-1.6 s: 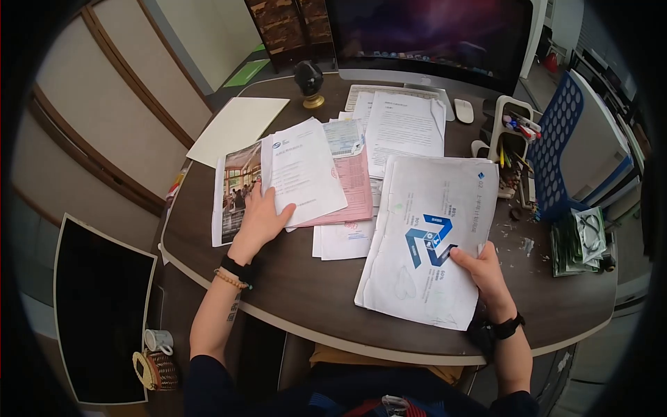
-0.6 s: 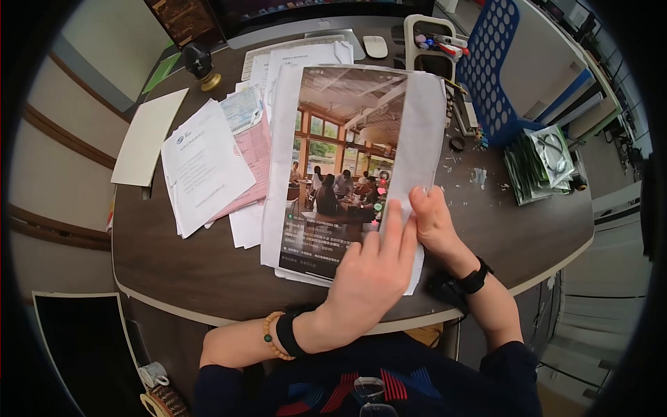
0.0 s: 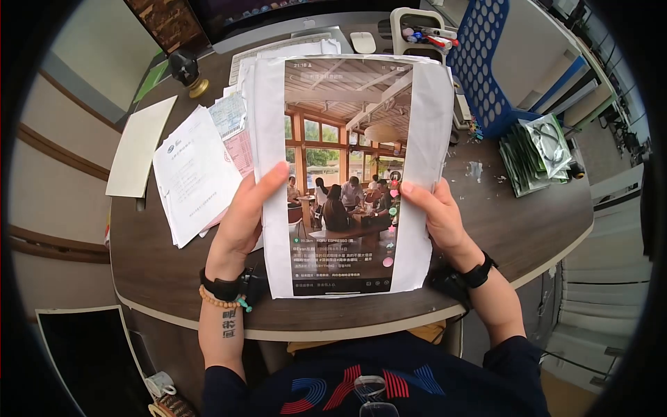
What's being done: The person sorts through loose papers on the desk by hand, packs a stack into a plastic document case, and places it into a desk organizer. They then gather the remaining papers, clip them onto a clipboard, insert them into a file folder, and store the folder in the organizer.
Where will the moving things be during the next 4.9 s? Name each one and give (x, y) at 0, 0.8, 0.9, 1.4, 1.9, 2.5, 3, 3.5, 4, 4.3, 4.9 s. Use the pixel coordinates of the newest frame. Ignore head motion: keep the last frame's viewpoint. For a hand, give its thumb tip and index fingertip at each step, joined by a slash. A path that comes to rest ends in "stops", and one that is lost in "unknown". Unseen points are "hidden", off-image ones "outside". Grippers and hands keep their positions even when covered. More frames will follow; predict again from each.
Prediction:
stack of papers with blue logo sheet: (349, 175) (337, 189) (336, 190) (339, 194) (328, 195) (317, 203) (318, 204) (318, 205) (317, 204) (317, 205) (322, 207)
cafe photo printout: (347, 175) (337, 189) (336, 190) (339, 194) (331, 195) (323, 203) (323, 203) (324, 204) (323, 204) (323, 205) (329, 207)
left hand: (285, 166)/(297, 160) (236, 213)/(259, 194) (230, 215)/(259, 197) (222, 217)/(251, 201) (222, 221)/(254, 204) (197, 245)/(244, 218) (195, 244)/(250, 207) (203, 245)/(239, 218) (200, 242)/(246, 213) (208, 247)/(244, 223) (228, 233)/(247, 219)
right hand: (407, 184)/(387, 181) (412, 208)/(391, 181) (414, 209)/(391, 181) (415, 212)/(392, 183) (413, 211)/(396, 187) (413, 208)/(400, 192) stops

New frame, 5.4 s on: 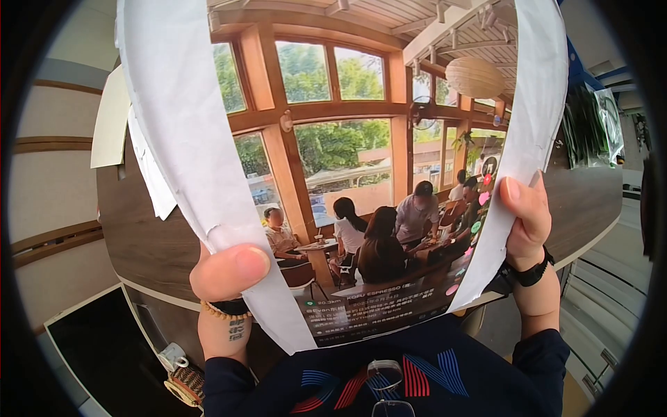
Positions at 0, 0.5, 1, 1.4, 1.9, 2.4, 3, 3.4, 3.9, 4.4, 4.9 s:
stack of papers with blue logo sheet: (349, 162) (371, 162) (364, 184) (352, 177) (346, 174) (340, 174) (341, 179) (343, 179) (341, 176) (337, 181) (333, 181)
cafe photo printout: (356, 162) (376, 163) (368, 179) (357, 172) (347, 169) (344, 170) (345, 175) (347, 175) (344, 173) (340, 177) (337, 177)
left hand: (219, 235)/(226, 207) (232, 227)/(238, 166) (244, 181)/(257, 138) (239, 178)/(251, 131) (236, 173)/(240, 124) (233, 176)/(226, 121) (225, 184)/(215, 125) (227, 186)/(223, 138) (234, 192)/(223, 155) (228, 189)/(220, 153) (229, 190)/(216, 145)
right hand: (503, 182)/(470, 154) (512, 191)/(470, 142) (497, 160)/(454, 129) (486, 181)/(450, 131) (451, 186)/(433, 147) (448, 202)/(430, 155) (453, 204)/(432, 154) (458, 211)/(433, 148) unknown

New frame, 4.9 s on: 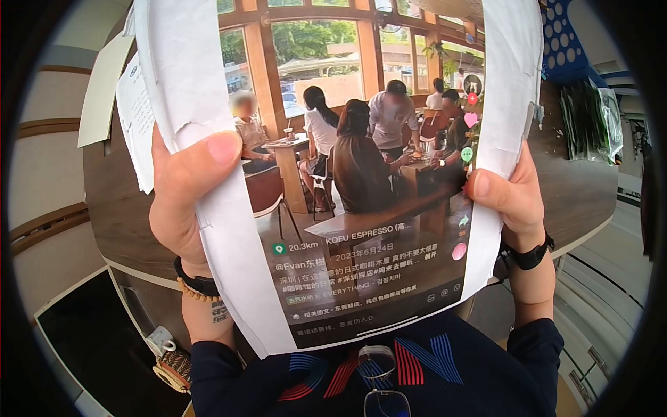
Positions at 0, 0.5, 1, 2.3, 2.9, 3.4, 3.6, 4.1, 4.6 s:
stack of papers with blue logo sheet: (344, 136) (338, 137) (335, 139) (412, 79) (409, 64) (400, 67) (415, 64) (567, 33) (573, 49)
cafe photo printout: (348, 131) (343, 133) (339, 135) (436, 78) (429, 68) (421, 71) (422, 60) hidden hidden
CNAS inspection report: (133, 120) (133, 120) (133, 120) (133, 120) (145, 91) (127, 96) (39, 128) hidden (441, 3)
left hand: (224, 143)/(211, 100) (203, 137)/(203, 92) (190, 140)/(196, 88) (133, 70)/(143, 70) (150, 112)/(129, 118) (105, 111)/(106, 112) (66, 100)/(83, 95) unknown

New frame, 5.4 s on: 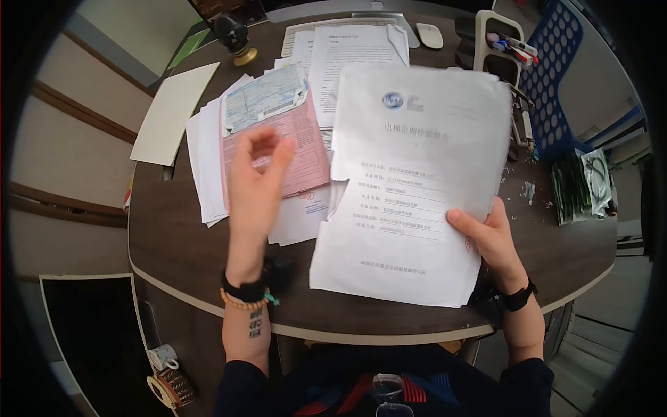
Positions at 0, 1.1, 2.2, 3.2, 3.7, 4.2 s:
stack of papers with blue logo sheet: (412, 188) (421, 175) (537, 245) (534, 241) (536, 243) (448, 189)
CNAS inspection report: (410, 188) (421, 176) hidden hidden hidden (503, 217)
pink form with EMS label: (276, 125) (271, 128) (393, 177) (380, 175) (370, 170) (330, 178)
left hand: (286, 142)/(277, 137) (220, 140)/(220, 145) (337, 259)/(347, 196) (318, 260)/(330, 203) (272, 221)/(293, 181) (258, 201)/(296, 178)
right hand: (454, 214)/(443, 194) (466, 198)/(454, 184) (481, 205)/(460, 188) (471, 194)/(451, 180) (463, 203)/(445, 191) (459, 206)/(443, 195)

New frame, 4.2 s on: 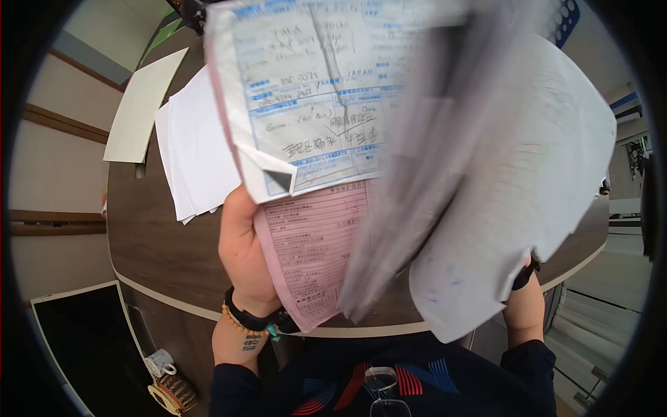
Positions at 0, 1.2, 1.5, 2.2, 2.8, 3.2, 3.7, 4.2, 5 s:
stack of papers with blue logo sheet: (448, 167) (472, 173) (444, 166) (400, 212) (404, 204) (438, 274) (471, 283) (398, 209) (397, 207)
CNAS inspection report: (511, 198) (447, 167) (439, 153) (395, 200) (396, 194) (421, 267) (345, 112) hidden hidden
blank white sheet: (198, 146) (198, 146) (198, 146) (200, 132) (143, 80) (354, 117) (419, 218) (396, 205) (395, 205)
sheaf of blank white sheets: hidden (146, 181) (146, 181) (146, 181) (146, 181) (146, 181) (146, 181) (146, 181) (133, 140)
left hand: (225, 196)/(269, 164) (347, 263)/(339, 187) (238, 205)/(220, 158) (234, 192)/(228, 168) (113, 153)/(137, 128) (222, 255)/(252, 201) (374, 289)/(405, 249) (357, 262)/(345, 200) (48, 246)/(51, 212)
right hand: (462, 186)/(442, 175) (473, 208)/(473, 184) (482, 189)/(464, 158) (438, 214)/(423, 188) (436, 214)/(422, 192) (443, 212)/(427, 192) (441, 212)/(425, 200) (433, 213)/(421, 196) (435, 215)/(424, 188)

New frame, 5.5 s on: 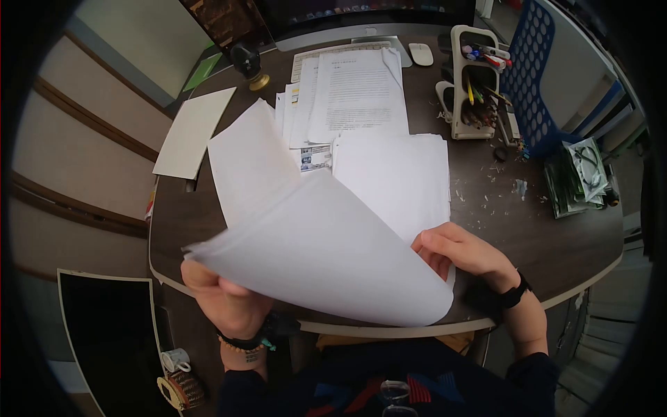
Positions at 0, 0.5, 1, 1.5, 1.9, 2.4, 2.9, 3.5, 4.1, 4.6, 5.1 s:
stack of papers with blue logo sheet: (394, 188) (394, 188) (394, 188) (394, 188) (394, 188) (394, 188) (352, 216) (389, 222) stops
blank white sheet: (394, 182) (394, 182) (394, 182) (394, 182) (394, 182) (394, 182) (355, 206) hidden hidden hidden hidden
sheaf of blank white sheets: (328, 255) (402, 228) (408, 206) (462, 221) (444, 227) (426, 219) (420, 218) (418, 207) (406, 224) (407, 224) (452, 218)
blank off-white sheet: (250, 162) (250, 162) (250, 162) (250, 162) (250, 162) (250, 162) (250, 162) (250, 162) (245, 159) (200, 148) (375, 209)
left hand: (222, 289)/(245, 246) (299, 374)/(336, 294) (353, 310)/(378, 295) (415, 282)/(428, 283) (402, 276)/(402, 231) (358, 239)/(340, 197) (345, 220)/(336, 201) (358, 219)/(360, 225) (264, 208)/(256, 173) (181, 177)/(194, 171) (382, 278)/(395, 243)
right hand: (422, 234)/(413, 263) (471, 195)/(457, 161) (463, 203)/(454, 174) (458, 204)/(434, 183) (471, 186)/(453, 172) (469, 185)/(473, 178) (463, 183)/(465, 176) (472, 172)/(455, 155) (444, 197)/(444, 179) (446, 197)/(445, 179) (450, 187)/(442, 178)

